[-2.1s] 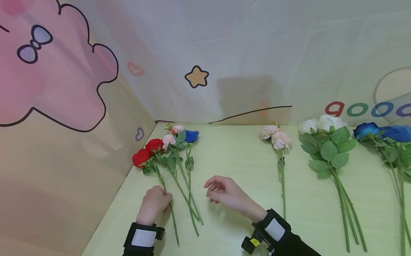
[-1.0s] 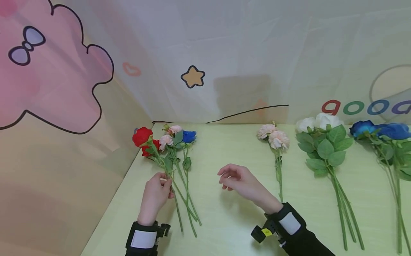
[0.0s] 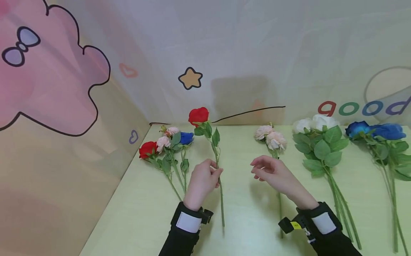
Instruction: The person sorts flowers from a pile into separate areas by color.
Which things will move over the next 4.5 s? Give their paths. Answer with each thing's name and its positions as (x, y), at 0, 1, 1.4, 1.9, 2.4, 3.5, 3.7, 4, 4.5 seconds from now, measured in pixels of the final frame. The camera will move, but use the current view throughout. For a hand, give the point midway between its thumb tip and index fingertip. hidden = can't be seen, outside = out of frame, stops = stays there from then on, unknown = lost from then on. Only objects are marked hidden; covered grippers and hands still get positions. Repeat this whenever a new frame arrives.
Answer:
red rose: (215, 149) (229, 163) (228, 163) (229, 164) (229, 164) (228, 161) stops
left hand: (222, 167) (226, 177) (226, 176) (223, 183) (224, 187) (223, 170) (215, 166) (197, 166) (179, 179)
right hand: (251, 165) (255, 163) (255, 164) (254, 164) (253, 165) (256, 161) (255, 160) (244, 163) (228, 167)

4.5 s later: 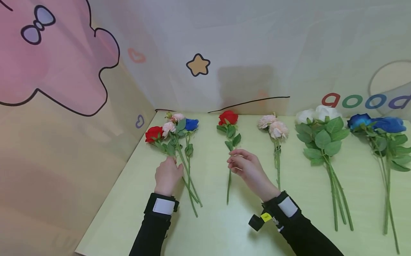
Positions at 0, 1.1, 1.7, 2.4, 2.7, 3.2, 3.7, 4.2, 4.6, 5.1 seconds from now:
red rose: (170, 155) (170, 158) (164, 149) (200, 136) (217, 136) (236, 144) (237, 149) (237, 150) (234, 149) (233, 147)
left hand: (184, 164) (181, 172) (175, 165) (206, 154) (219, 155) (229, 162) (232, 168) (231, 170) (228, 171) (227, 170)
right hand: (232, 153) (223, 162) (232, 158) (256, 151) stops

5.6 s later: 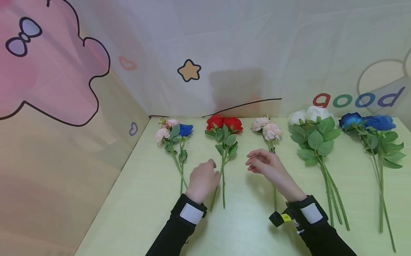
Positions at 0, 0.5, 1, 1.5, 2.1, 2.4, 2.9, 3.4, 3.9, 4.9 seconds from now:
pink flower sprig: (173, 151) (173, 151) (173, 151) (173, 151) (172, 151) (173, 150) (172, 148) (182, 137) (220, 129) (268, 133)
left hand: (219, 168) (202, 171) (191, 181) (192, 189) (188, 188) (192, 180) (193, 175) (205, 177) (234, 179) (269, 187)
right hand: (249, 156) (241, 159) (224, 159) (216, 165) (218, 166) (219, 165) (221, 165) (226, 162) (244, 153) (263, 148)

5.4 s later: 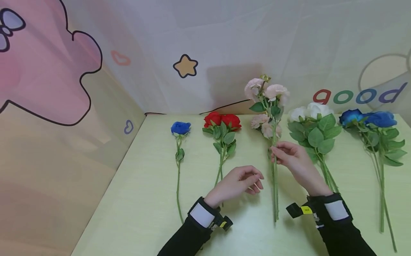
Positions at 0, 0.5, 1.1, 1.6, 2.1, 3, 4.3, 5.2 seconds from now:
pink flower sprig: (274, 134) (274, 142) (274, 147) (274, 147) (269, 148) (260, 147) stops
left hand: (261, 176) (251, 168) (251, 168) (250, 167) (250, 167) (238, 160) (194, 169) (179, 187)
right hand: (269, 148) (270, 154) (271, 160) (271, 160) (266, 162) (267, 148) (223, 155) (206, 162)

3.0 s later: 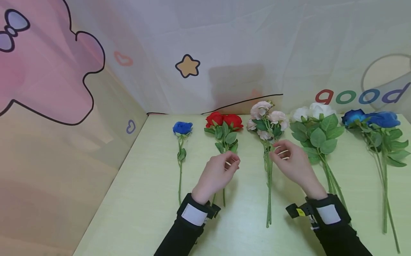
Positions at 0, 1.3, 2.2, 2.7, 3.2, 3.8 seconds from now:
blue rose: (181, 161) (181, 161) (181, 161) (181, 162) (188, 161) (189, 156)
left hand: (240, 160) (196, 168) (181, 187) (183, 186) (187, 186) (194, 177)
right hand: (269, 148) (225, 155) (208, 162) (209, 161) (211, 161) (214, 160)

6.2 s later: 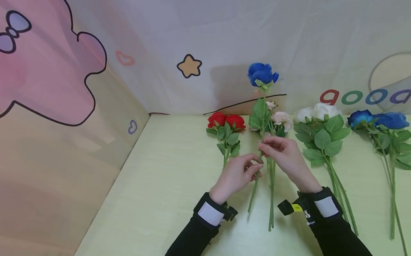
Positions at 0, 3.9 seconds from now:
blue rose: (263, 128) (389, 153)
left hand: (262, 164) (257, 157)
right hand: (259, 143) (378, 151)

